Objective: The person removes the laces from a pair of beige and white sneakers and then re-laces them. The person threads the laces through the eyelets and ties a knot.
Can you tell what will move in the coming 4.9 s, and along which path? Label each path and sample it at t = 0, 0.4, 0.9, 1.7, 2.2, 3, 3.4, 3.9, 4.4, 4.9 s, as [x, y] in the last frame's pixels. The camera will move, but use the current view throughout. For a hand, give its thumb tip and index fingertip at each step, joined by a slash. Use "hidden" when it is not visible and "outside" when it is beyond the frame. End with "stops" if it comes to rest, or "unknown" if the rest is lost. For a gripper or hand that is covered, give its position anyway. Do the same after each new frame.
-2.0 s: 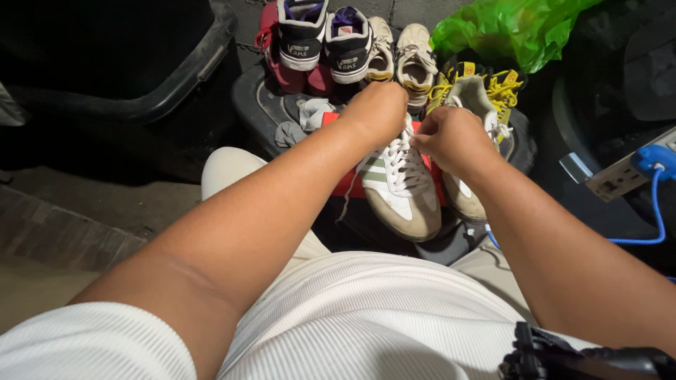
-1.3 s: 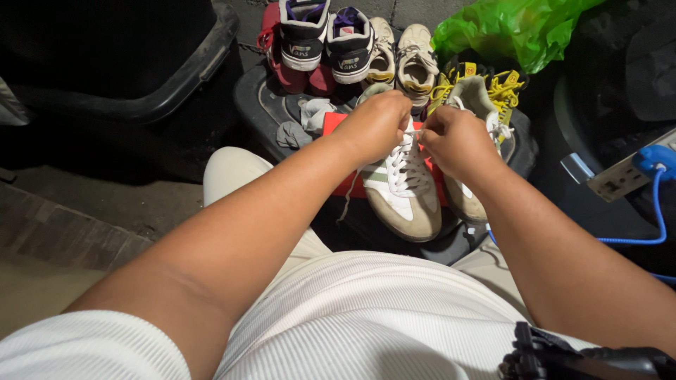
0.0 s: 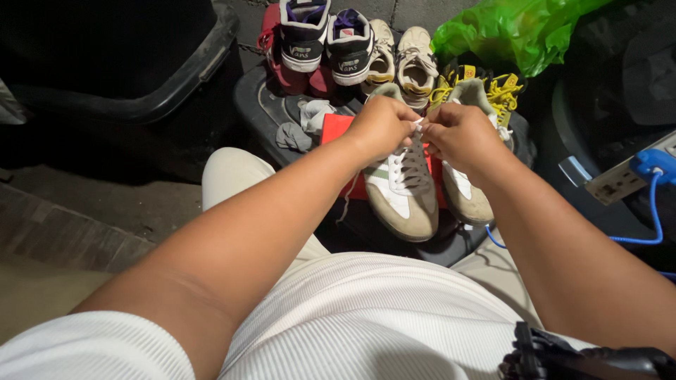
left hand: [414, 125]/[420, 127] [415, 130]/[413, 120] [417, 131]/[412, 121] [415, 125]/[420, 115] [416, 126]/[414, 118] [413, 130]/[407, 128] [412, 132]/[405, 127] [416, 128]/[410, 135] stops
right hand: [422, 126]/[422, 132] [434, 126]/[433, 121] [424, 128]/[422, 119] [422, 125]/[426, 120] [422, 128]/[426, 129] [418, 135]/[425, 128] [418, 131]/[423, 123] [419, 130]/[423, 123] [417, 139]/[424, 131] [414, 139]/[424, 133]

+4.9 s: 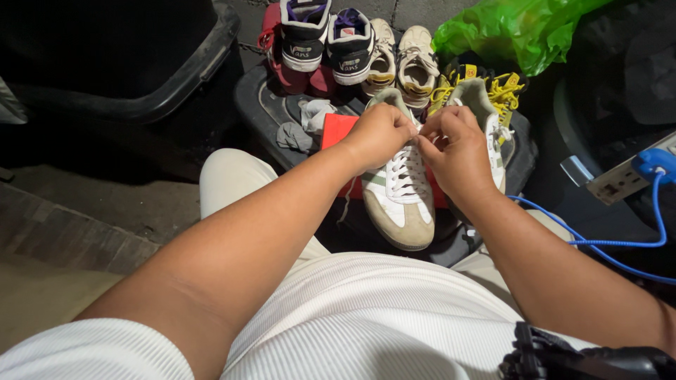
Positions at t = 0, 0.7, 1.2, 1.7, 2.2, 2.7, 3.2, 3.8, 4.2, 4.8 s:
white and beige sneaker with green stripes: [397, 177] [397, 176] [401, 165] [402, 171] [400, 169] [403, 169] [402, 167] [401, 166] [399, 163] [399, 172]
white shoelace: [407, 154] [407, 152] [405, 148] [407, 144] [404, 143] [406, 146] [403, 139] stops
left hand: [414, 131]/[410, 138] [403, 131]/[397, 127] [383, 118]/[380, 119] [400, 136]/[398, 125] [399, 129]/[386, 132] [403, 146]/[398, 138] [399, 145]/[397, 139] [397, 141]/[395, 138] [384, 128]/[389, 127] [415, 61]/[422, 61]
right hand: [416, 140]/[426, 133] [423, 141]/[431, 137] [445, 135]/[458, 131] [412, 136]/[418, 128] [416, 127]/[422, 131] [412, 122]/[403, 113] [411, 133]/[408, 124] [423, 112]/[423, 112] [453, 91]/[451, 92] [418, 138]/[427, 141]

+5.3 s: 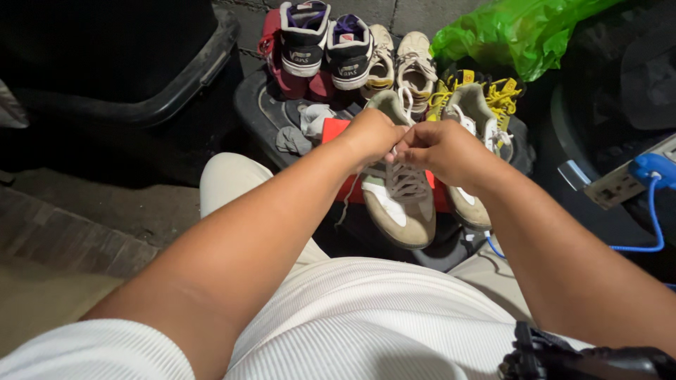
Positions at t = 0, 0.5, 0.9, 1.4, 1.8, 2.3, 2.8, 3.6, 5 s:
white and beige sneaker with green stripes: [397, 179] [399, 178] [397, 176] [395, 177] [395, 175] [400, 172] [401, 166] [393, 176] [391, 183]
white shoelace: [402, 163] [412, 145] [411, 151] [410, 153] [408, 154] [409, 147] [411, 142] [409, 155] [408, 163]
left hand: [405, 130]/[400, 148] [413, 140]/[403, 136] [412, 138]/[404, 136] [415, 139]/[401, 137] [411, 135]/[401, 148] [413, 120]/[414, 124] [414, 110]/[413, 115] [419, 133]/[422, 130] [421, 145]/[416, 141]
right hand: [400, 158]/[402, 159] [430, 131]/[407, 109] [423, 129]/[415, 122] [428, 137]/[428, 132] [428, 142]/[436, 151] [439, 121]/[424, 120] [445, 113]/[430, 118] [429, 132]/[426, 131] [426, 137]/[432, 133]

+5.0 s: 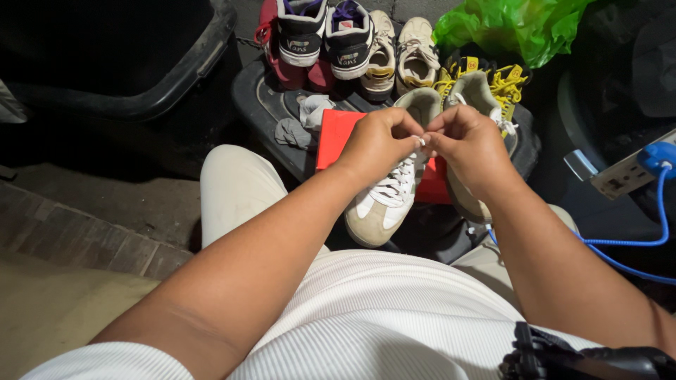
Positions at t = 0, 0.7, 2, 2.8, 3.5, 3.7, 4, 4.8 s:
left hand: [421, 142]/[416, 138] [415, 143]/[406, 140] [414, 142]/[407, 135] [414, 136]/[409, 123] [418, 138]/[418, 142] stops
right hand: [426, 134]/[432, 129] [423, 142]/[423, 135] [418, 132]/[425, 128] [421, 140]/[422, 131] [426, 138]/[426, 126] [427, 138]/[433, 138] [423, 142]/[421, 143] [426, 141]/[426, 141]

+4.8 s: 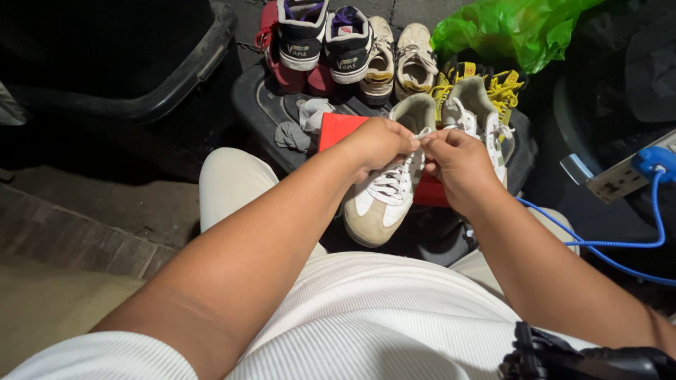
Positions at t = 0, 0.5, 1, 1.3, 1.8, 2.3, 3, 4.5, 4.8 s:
white and beige sneaker with green stripes: [389, 179] [390, 174] [391, 176] [390, 176] [390, 176] [391, 177] [391, 175] [387, 164] [364, 142]
white shoelace: [406, 160] [403, 157] [405, 155] [404, 157] [405, 155] [404, 157] [403, 157] [378, 145] [371, 144]
left hand: [418, 144]/[416, 147] [412, 139]/[416, 138] [409, 134]/[411, 136] [422, 131]/[419, 136] [410, 132]/[411, 138] [415, 136]/[413, 141] [397, 132]/[388, 133] [361, 140]/[362, 131] [349, 133]/[350, 123]
right hand: [424, 141]/[424, 141] [424, 133]/[421, 134] [420, 132]/[420, 136] [422, 131]/[420, 135] [417, 139]/[419, 141] [419, 141]/[429, 142] [425, 141]/[434, 142] [397, 141]/[391, 106] [368, 167]/[379, 160]

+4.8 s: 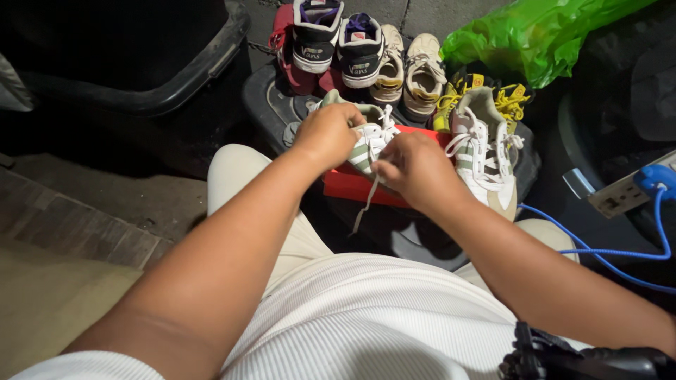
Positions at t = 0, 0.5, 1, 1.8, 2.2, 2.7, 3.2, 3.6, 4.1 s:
white and beige sneaker with green stripes: [373, 146] [372, 139] [386, 144] [387, 147] [375, 156] [371, 156] [372, 157] [370, 160] [369, 163]
white shoelace: [380, 148] [385, 150] [418, 125] [407, 136] [381, 139] [381, 136] stops
left hand: [359, 135]/[360, 125] [348, 128]/[353, 124] [353, 130]/[353, 125] [355, 128]/[358, 123] [376, 126]/[372, 126] [370, 128]/[376, 129] [368, 127]/[376, 135] [369, 132]/[378, 134] [369, 139]/[373, 137]
right hand: [377, 170]/[388, 164] [396, 143]/[397, 140] [558, 96]/[550, 88] [496, 96]/[488, 97] [389, 147]/[390, 149] [382, 146]/[387, 156] [376, 144]/[382, 150] [379, 145]/[387, 146] [379, 150]/[385, 145]

